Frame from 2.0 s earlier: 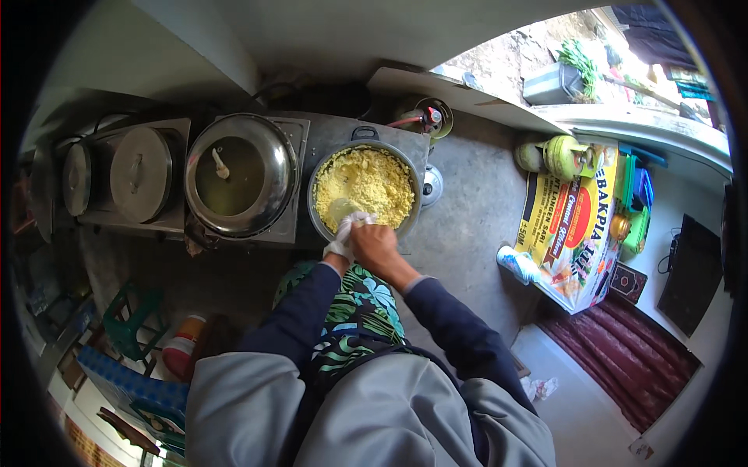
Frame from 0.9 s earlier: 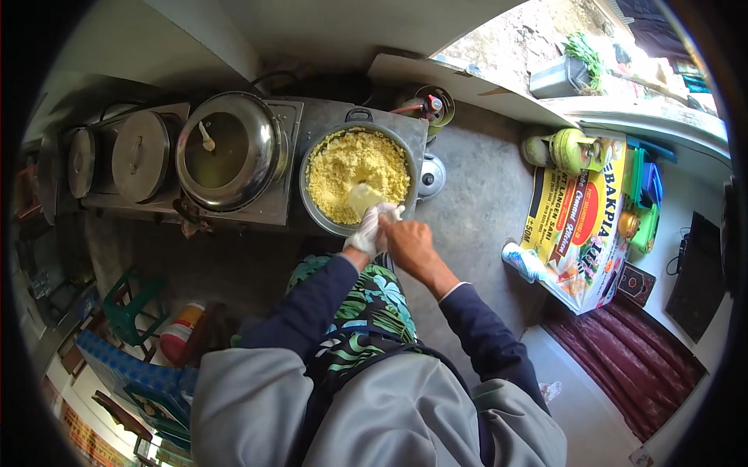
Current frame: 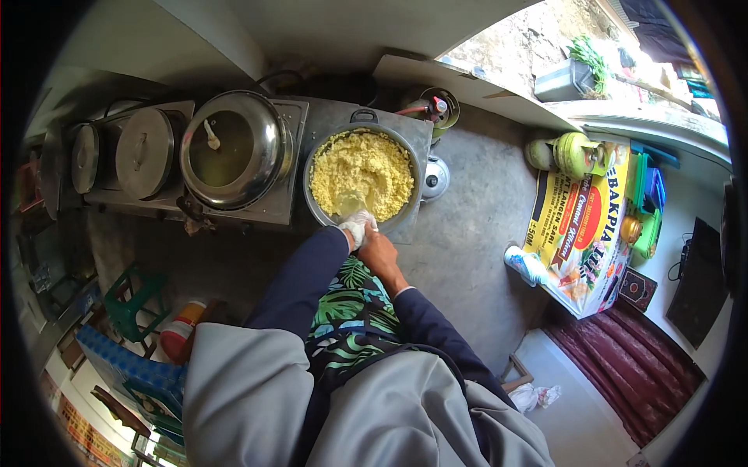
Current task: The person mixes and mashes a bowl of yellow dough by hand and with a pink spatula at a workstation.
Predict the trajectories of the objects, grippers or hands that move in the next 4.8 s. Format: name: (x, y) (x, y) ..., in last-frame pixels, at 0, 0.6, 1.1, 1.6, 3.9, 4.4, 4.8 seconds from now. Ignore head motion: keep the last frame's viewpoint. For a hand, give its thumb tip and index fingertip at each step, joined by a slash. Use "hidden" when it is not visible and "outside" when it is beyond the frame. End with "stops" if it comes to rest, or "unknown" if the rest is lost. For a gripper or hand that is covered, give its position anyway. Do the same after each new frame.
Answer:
long-handled metal spatula: (351, 207) (337, 193) (339, 173) (345, 165) (380, 191) (393, 189) (396, 184)
left hand: (379, 226)/(377, 229) (365, 204)/(365, 211) (357, 179)/(365, 185) (373, 174)/(378, 178) (413, 203)/(413, 208) (425, 190)/(425, 191) (423, 174)/(430, 177)
right hand: (366, 243)/(370, 228) (351, 224)/(356, 213) (347, 203)/(350, 189) (359, 186)/(361, 180) (405, 219)/(408, 210) (415, 201)/(417, 195) (428, 196)/(424, 186)

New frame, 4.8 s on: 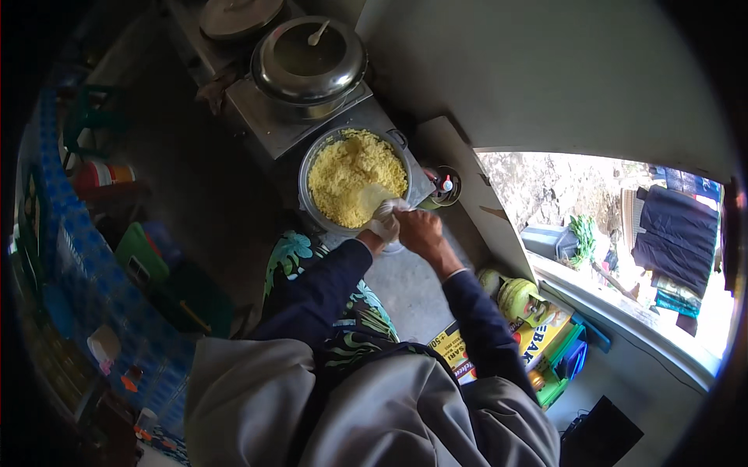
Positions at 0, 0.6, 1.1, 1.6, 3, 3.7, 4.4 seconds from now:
long-handled metal spatula: (376, 197) (364, 206) (348, 222) (338, 223) (335, 215) (342, 196) (354, 200)
left hand: (403, 208)/(405, 214) (383, 217)/(385, 224) (376, 223)/(376, 227) (373, 226)/(371, 231) (363, 228)/(363, 235) (374, 207)/(372, 216) (377, 210)/(379, 217)
right hand: (397, 225)/(398, 215) (368, 247)/(383, 224) (372, 256)/(368, 243) (364, 259)/(360, 239) (352, 253)/(355, 236) (366, 233)/(363, 212) (372, 235)/(372, 215)

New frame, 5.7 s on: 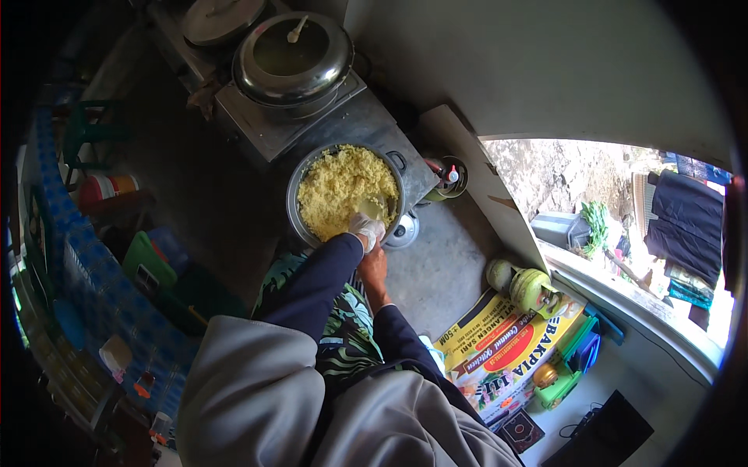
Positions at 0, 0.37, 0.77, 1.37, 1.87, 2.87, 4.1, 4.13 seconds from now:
long-handled metal spatula: (368, 210) (372, 185) (348, 196) (344, 174) (349, 182) (334, 164) (315, 193) (314, 194)
left hand: (379, 223)/(375, 229) (398, 188)/(402, 193) (364, 207)/(363, 213) (389, 188)/(389, 184) (395, 192)/(390, 197) (361, 164)/(368, 168) (334, 196)/(331, 192) (341, 198)/(340, 197)
right hand: (361, 244)/(379, 232) (402, 217)/(393, 202) (351, 223)/(360, 214) (380, 189)/(375, 184) (388, 216)/(386, 198) (354, 182)/(351, 174) (327, 228)/(320, 206) (332, 229)/(328, 206)

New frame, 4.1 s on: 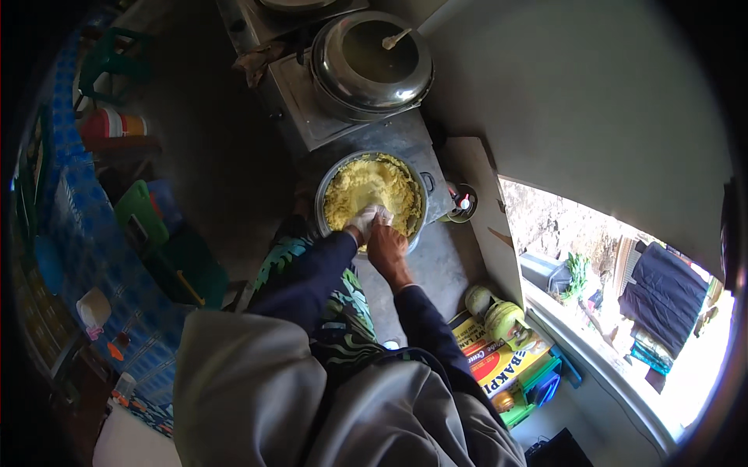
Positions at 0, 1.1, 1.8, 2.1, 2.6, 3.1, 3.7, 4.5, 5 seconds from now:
long-handled metal spatula: (368, 197) (364, 221) (367, 226) (362, 236) (362, 229) (354, 218) (360, 205) (368, 230) (385, 233)
left hand: (387, 209)/(386, 208) (384, 231)/(390, 238) (384, 252)/(381, 258) (384, 243)/(388, 250) (380, 236)/(382, 241) (377, 237)/(379, 238) (392, 223)/(392, 227) (396, 243)/(396, 243) (398, 240)/(402, 234)
right hand: (378, 237)/(382, 215) (375, 264)/(379, 243) (366, 264)/(376, 248) (378, 276)/(379, 258) (373, 264)/(372, 247) (370, 261)/(370, 236) (382, 250)/(383, 232) (393, 257)/(394, 252) (390, 261)/(389, 248)

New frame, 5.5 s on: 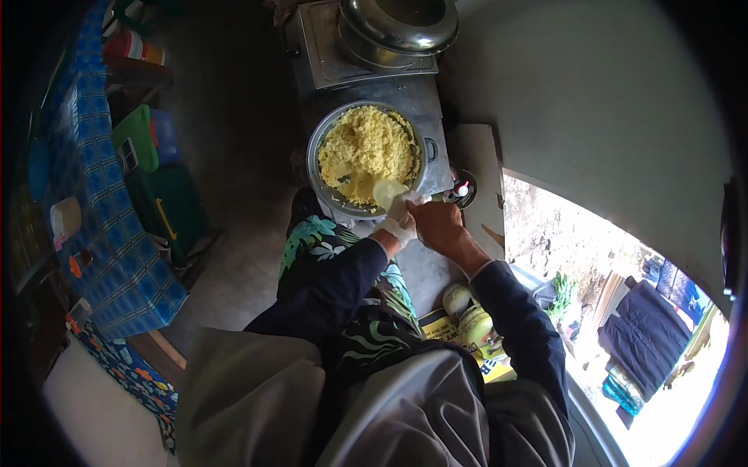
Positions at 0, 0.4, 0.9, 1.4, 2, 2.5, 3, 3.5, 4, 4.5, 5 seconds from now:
long-handled metal spatula: (389, 194) (383, 189) (351, 185) (345, 183) (354, 168) (386, 177) (387, 179) (387, 174) (396, 155) (381, 149) (376, 156)
left hand: (420, 198)/(422, 204) (396, 216)/(396, 213) (382, 209)/(383, 209) (368, 210)/(363, 210) (381, 188)/(378, 192) (413, 202)/(412, 201) (403, 202)/(401, 207) (400, 202)/(392, 204) (408, 171)/(406, 178) (408, 162)/(412, 165) (386, 164)/(386, 170)
right hand: (416, 220)/(406, 204) (386, 223)/(397, 210) (370, 220)/(369, 209) (356, 220)/(360, 210) (369, 200)/(372, 185) (402, 205)/(405, 199) (399, 212)/(403, 202) (388, 217)/(399, 196) (398, 188)/(402, 177) (409, 194)/(399, 169) (393, 196)/(385, 171)

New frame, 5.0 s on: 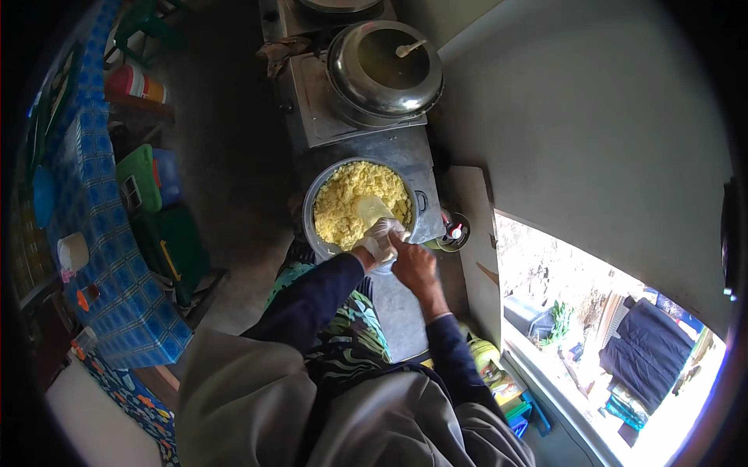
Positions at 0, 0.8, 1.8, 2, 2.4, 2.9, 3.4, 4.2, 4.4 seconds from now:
long-handled metal spatula: (373, 211) (354, 200) (349, 210) (334, 227) (333, 218) (350, 224) (364, 240) (348, 264) (348, 264)
pink plastic spatula: (68, 274) (68, 274) (68, 274) (68, 274) (68, 274) (68, 274) (68, 274) (56, 283) (91, 205)
left hand: (383, 216)/(382, 223) (371, 206)/(376, 209) (340, 212)/(347, 220) (358, 234)/(362, 239) (357, 225)/(362, 230) (365, 223)/(369, 222) (176, 264)/(180, 266) (83, 276)/(86, 273) (128, 240)/(138, 240)
right hand: (388, 254)/(381, 229) (371, 237)/(365, 215) (341, 258)/(340, 228) (361, 270)/(349, 243) (347, 272)/(352, 239) (356, 271)/(362, 244) (382, 259)/(391, 237) (238, 236)/(249, 214) (182, 233)/(194, 219)

